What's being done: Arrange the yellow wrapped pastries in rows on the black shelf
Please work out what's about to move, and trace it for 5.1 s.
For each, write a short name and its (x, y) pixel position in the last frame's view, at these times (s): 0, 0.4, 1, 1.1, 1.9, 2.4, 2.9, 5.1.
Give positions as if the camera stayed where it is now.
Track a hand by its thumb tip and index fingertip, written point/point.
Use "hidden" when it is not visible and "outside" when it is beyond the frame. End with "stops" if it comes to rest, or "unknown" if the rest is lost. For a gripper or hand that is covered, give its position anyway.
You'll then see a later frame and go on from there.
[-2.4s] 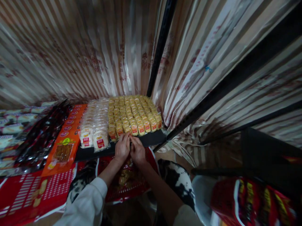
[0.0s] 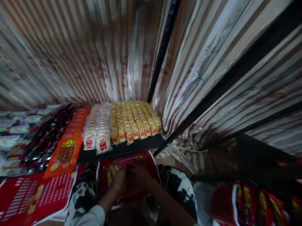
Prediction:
yellow wrapped pastry: hidden (124, 165) (121, 153) (121, 154) (123, 143) (121, 139) stops
left hand: (128, 174)/(132, 166) (125, 166)/(124, 161) (119, 152)/(116, 145) (120, 152)/(116, 146) (117, 155)/(120, 149) (120, 153)/(122, 144) (119, 150)/(121, 141) unknown
right hand: (131, 175)/(127, 174) (131, 169)/(131, 160) (124, 158)/(123, 155) (126, 155)/(126, 151) (125, 145)/(123, 136) (124, 142)/(121, 135) (125, 148)/(121, 140) unknown

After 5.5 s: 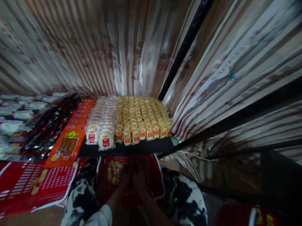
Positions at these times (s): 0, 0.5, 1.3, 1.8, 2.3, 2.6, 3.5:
yellow wrapped pastry: hidden (123, 177) (114, 158) (119, 141) (119, 140) stops
right hand: (135, 169)/(135, 162) (129, 173)/(130, 167) (126, 158)/(123, 150) (128, 150)/(125, 140) (129, 150)/(126, 139) stops

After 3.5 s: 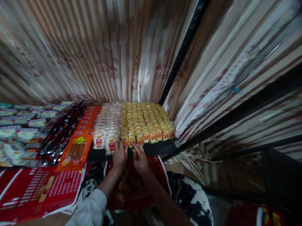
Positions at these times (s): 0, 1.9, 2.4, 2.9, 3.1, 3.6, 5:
yellow wrapped pastry: hidden hidden (135, 183) (148, 184) (149, 173) (161, 161) (163, 138)

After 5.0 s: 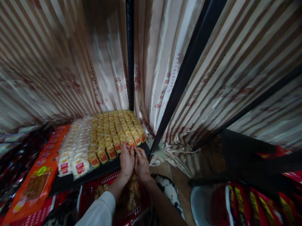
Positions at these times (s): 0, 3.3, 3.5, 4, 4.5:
yellow wrapped pastry: hidden (112, 194) (108, 194) (116, 191) (116, 172)
left hand: (131, 148)/(129, 143) (111, 203)/(111, 195) (107, 203)/(109, 192) (109, 195)/(110, 182) (116, 175)/(116, 169)
right hand: (137, 157)/(133, 147) (115, 183)/(117, 182) (113, 183)/(115, 183) (120, 186)/(118, 175) (125, 170)/(123, 165)

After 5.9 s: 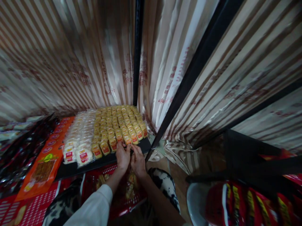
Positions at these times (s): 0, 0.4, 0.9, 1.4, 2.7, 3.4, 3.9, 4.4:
yellow wrapped pastry: hidden hidden hidden hidden hidden hidden (121, 175) (119, 181)
left hand: (128, 144)/(125, 142) (128, 145)/(127, 147) (128, 144)/(128, 146) (126, 150)/(128, 150) (126, 166)/(131, 173) (126, 170)/(127, 169) (115, 173)/(118, 171) (113, 187)/(113, 175)
right hand: (134, 155)/(130, 143) (136, 154)/(132, 142) (136, 152)/(131, 141) (138, 155)/(134, 151) unknown

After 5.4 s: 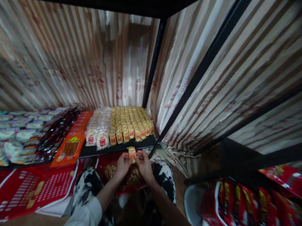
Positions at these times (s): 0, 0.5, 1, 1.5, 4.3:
yellow wrapped pastry: (132, 154) (133, 142) (132, 140) (132, 138) (140, 143)
left hand: (134, 158)/(131, 157) (131, 144)/(130, 141) (132, 141)/(130, 138) (132, 139)/(133, 138) unknown
right hand: (136, 157)/(137, 153) (136, 147)/(136, 140) (137, 145)/(135, 139) (137, 147)/(133, 138) unknown

